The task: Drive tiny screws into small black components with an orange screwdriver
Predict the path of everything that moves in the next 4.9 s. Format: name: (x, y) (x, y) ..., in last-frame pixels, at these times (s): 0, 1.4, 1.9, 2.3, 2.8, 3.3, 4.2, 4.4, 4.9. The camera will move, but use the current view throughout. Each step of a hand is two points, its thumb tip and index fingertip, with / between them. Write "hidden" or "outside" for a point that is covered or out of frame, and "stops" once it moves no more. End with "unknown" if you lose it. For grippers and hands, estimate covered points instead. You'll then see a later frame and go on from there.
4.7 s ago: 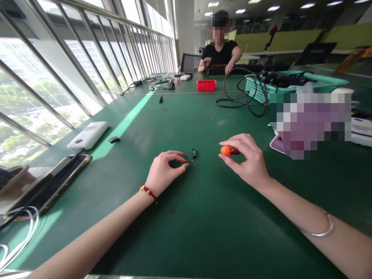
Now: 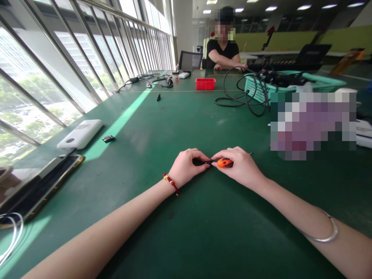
orange and black screwdriver: (225, 163) (272, 145) (246, 157) (248, 158) (248, 165) (248, 170) (243, 172) (241, 173) (239, 176)
left hand: (209, 165)/(210, 164) (207, 166)/(211, 163) (207, 166)/(211, 163) (207, 166)/(211, 163) (207, 165)/(211, 163) (207, 165)/(212, 163) (204, 163)/(209, 161) (203, 162)/(207, 160) (201, 161)/(205, 159)
right hand: (216, 164)/(213, 163) (256, 147)/(263, 144) (234, 160)/(241, 155) (234, 161)/(241, 156) (232, 161)/(237, 160) (230, 164)/(235, 152) (227, 168)/(232, 150) (228, 171)/(229, 161) (225, 173)/(227, 160)

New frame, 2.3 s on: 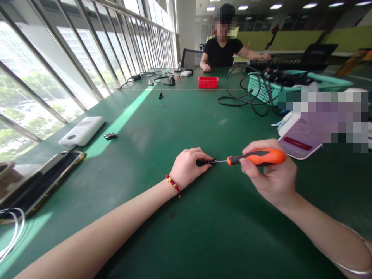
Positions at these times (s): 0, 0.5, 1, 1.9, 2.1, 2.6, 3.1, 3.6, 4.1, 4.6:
orange and black screwdriver: (253, 158) (253, 165) (254, 170) (248, 172) (245, 174) (243, 176) (244, 174) (247, 176) (244, 174) (241, 165)
left hand: (209, 165)/(214, 163) (209, 165)/(214, 163) (210, 164)/(214, 162) (206, 163)/(211, 160) (205, 161)/(210, 160) stops
right hand: (239, 161)/(245, 156) (237, 161)/(241, 160) (235, 164)/(240, 151) (232, 168)/(237, 150) (232, 171)/(233, 161) (229, 173)/(231, 160) (231, 173)/(234, 157) (232, 173)/(233, 163) (231, 174)/(232, 158) (231, 174)/(238, 151)

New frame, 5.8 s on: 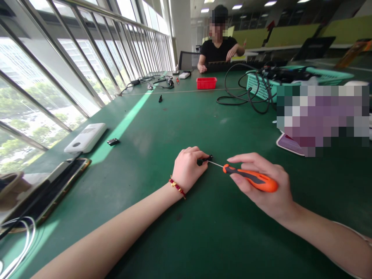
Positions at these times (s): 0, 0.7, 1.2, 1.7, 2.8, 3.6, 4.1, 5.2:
orange and black screwdriver: (246, 175) (242, 162) (239, 161) (239, 155) (243, 162) (245, 159) (247, 164) (246, 162)
small black component: (208, 158) (199, 147) (199, 149) (200, 149) (202, 152) stops
left hand: (205, 162)/(209, 160) (196, 151)/(200, 149) (196, 152)/(200, 150) (197, 153)/(200, 151) (199, 154)/(202, 153) stops
right hand: (231, 177)/(231, 161) (230, 161)/(231, 160) (227, 162)/(228, 159) (229, 160)/(234, 145) (232, 159)/(236, 146) (233, 160)/(242, 141) (234, 160)/(243, 140) (235, 158)/(236, 153)

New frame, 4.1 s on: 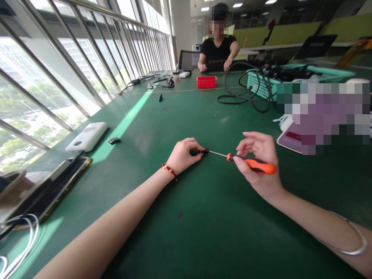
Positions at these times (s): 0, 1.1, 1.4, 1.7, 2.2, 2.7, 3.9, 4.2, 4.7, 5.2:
orange and black screwdriver: (248, 162) (246, 160) (247, 162) (248, 161) (248, 160) (248, 161) (248, 155) (247, 156) (240, 149) (218, 150)
right hand: (234, 158)/(243, 138) (235, 156)/(236, 151) (237, 158)/(239, 161) (237, 156)/(240, 161) (238, 156)/(240, 160) (239, 156)/(241, 161) (240, 151)/(241, 147) (238, 151)/(245, 138) (234, 153)/(229, 149) (213, 156)/(212, 154)

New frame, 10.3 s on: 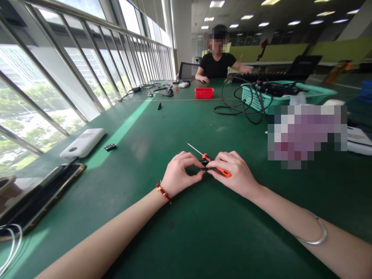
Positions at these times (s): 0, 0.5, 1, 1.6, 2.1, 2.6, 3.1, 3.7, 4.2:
orange and black screwdriver: (214, 164) (215, 163) (226, 150) (223, 154) (222, 155) (222, 155) (223, 153) (231, 153) (220, 163)
small black component: (205, 166) (206, 165) (206, 163) (167, 162) (152, 160) (153, 160) (153, 160) (172, 161) (209, 169)
left hand: (203, 172)/(203, 170) (203, 169)/(204, 169) (204, 170)/(205, 171) (165, 169)/(165, 168) (151, 161)/(149, 161) (152, 162)/(150, 160) (154, 162)/(151, 160) (173, 163)/(171, 162) (209, 172)/(208, 171)
right hand: (211, 170)/(207, 168) (212, 168)/(209, 164) (223, 154)/(219, 152) (220, 159)/(216, 157) (220, 160)/(215, 158) (220, 160)/(215, 158) (219, 161)/(215, 154) (226, 160)/(222, 153) (216, 170)/(213, 169)

